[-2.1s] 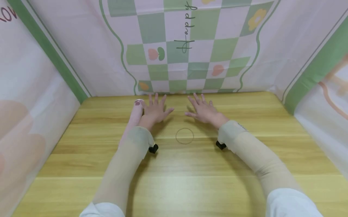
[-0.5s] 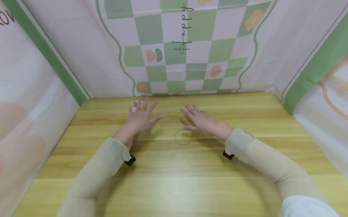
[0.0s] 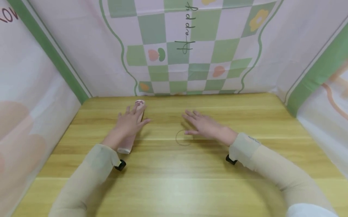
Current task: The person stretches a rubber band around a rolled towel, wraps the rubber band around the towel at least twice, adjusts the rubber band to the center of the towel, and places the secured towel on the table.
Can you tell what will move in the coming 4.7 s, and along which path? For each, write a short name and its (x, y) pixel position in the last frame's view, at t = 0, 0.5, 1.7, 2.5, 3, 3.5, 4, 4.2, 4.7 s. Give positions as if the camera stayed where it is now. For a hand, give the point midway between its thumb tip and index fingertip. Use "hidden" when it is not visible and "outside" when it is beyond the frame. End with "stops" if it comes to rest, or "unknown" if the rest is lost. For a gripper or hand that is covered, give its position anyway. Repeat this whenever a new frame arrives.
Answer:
left hand: (156, 111) (148, 113) (137, 112) (140, 118) (142, 120) stops
right hand: (191, 124) (190, 129) (191, 131) (191, 132) (191, 132) (191, 131) (191, 129) stops

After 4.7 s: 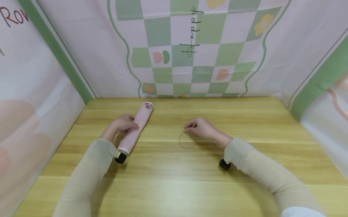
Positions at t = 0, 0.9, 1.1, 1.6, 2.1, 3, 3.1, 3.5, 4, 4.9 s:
pink rolled towel: (136, 128) (139, 122) (142, 123) (144, 122) (148, 122) (153, 122) (153, 122) (156, 122) (157, 124) (157, 127)
thin rubber band: (187, 139) (189, 133) (189, 131) (191, 128) (194, 125) (192, 121) (192, 121) (191, 119) (189, 117) (189, 117)
left hand: (144, 123) (147, 117) (149, 117) (152, 116) (157, 118) (161, 119) (162, 119) (163, 119) (164, 120) (163, 124)
right hand: (193, 129) (195, 123) (195, 122) (197, 119) (200, 116) (199, 113) (199, 112) (198, 111) (196, 109) (195, 108)

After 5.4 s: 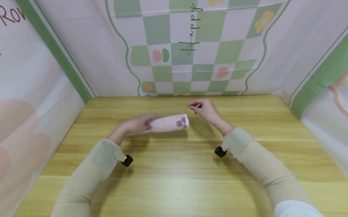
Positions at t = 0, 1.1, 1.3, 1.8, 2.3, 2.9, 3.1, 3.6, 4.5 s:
pink rolled towel: (157, 125) (156, 122) (155, 122) (155, 120) (156, 120) (158, 121) (158, 121) (158, 117) (160, 116)
thin rubber band: (189, 115) (184, 115) (183, 115) (181, 111) (179, 107) (181, 112) (179, 112) (176, 106) (177, 106)
left hand: (163, 123) (164, 119) (164, 118) (165, 115) (166, 116) (169, 118) (170, 118) (167, 113) (167, 113)
right hand: (196, 107) (190, 108) (189, 108) (189, 110) (189, 107) (188, 106) (186, 108) (185, 108) (186, 115)

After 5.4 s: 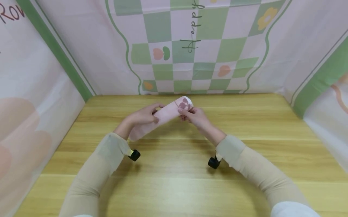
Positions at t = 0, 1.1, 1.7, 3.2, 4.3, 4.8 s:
pink rolled towel: (161, 118) (160, 118) (157, 117) (149, 112) (145, 110) (146, 110)
left hand: (170, 115) (179, 109) (175, 106) (164, 98) (159, 95) (161, 96)
right hand: (187, 111) (184, 115) (183, 118) (194, 125) (201, 129) (204, 128)

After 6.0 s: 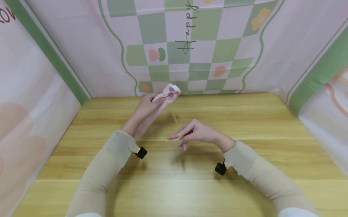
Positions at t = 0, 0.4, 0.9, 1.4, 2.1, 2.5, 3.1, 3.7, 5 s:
pink rolled towel: (156, 112) (156, 112) (157, 111) (161, 111) (163, 114) (163, 115) (161, 115) stops
thin rubber band: (174, 116) (178, 115) (181, 95) (186, 96) (191, 100) (188, 105) (184, 110) (182, 113) (176, 112)
left hand: (171, 99) (172, 98) (172, 96) (176, 99) (181, 104) (181, 106) (181, 111) stops
right hand: (183, 140) (181, 118) (198, 95) (205, 93) (211, 91) (204, 93) (194, 99) (190, 102) (185, 114)

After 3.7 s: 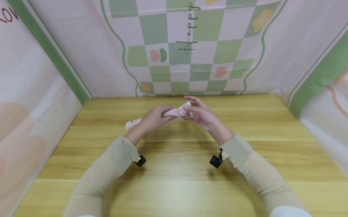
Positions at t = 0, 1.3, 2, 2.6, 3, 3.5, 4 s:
thin rubber band: (183, 113) (177, 112) (177, 110) (175, 110) (175, 110) (177, 109) (173, 105)
left hand: (183, 114) (181, 113) (177, 107) (176, 107) (177, 107) (179, 107) (175, 103)
right hand: (192, 103) (186, 114) (186, 111) (184, 120) (182, 123) (185, 124) (189, 123)

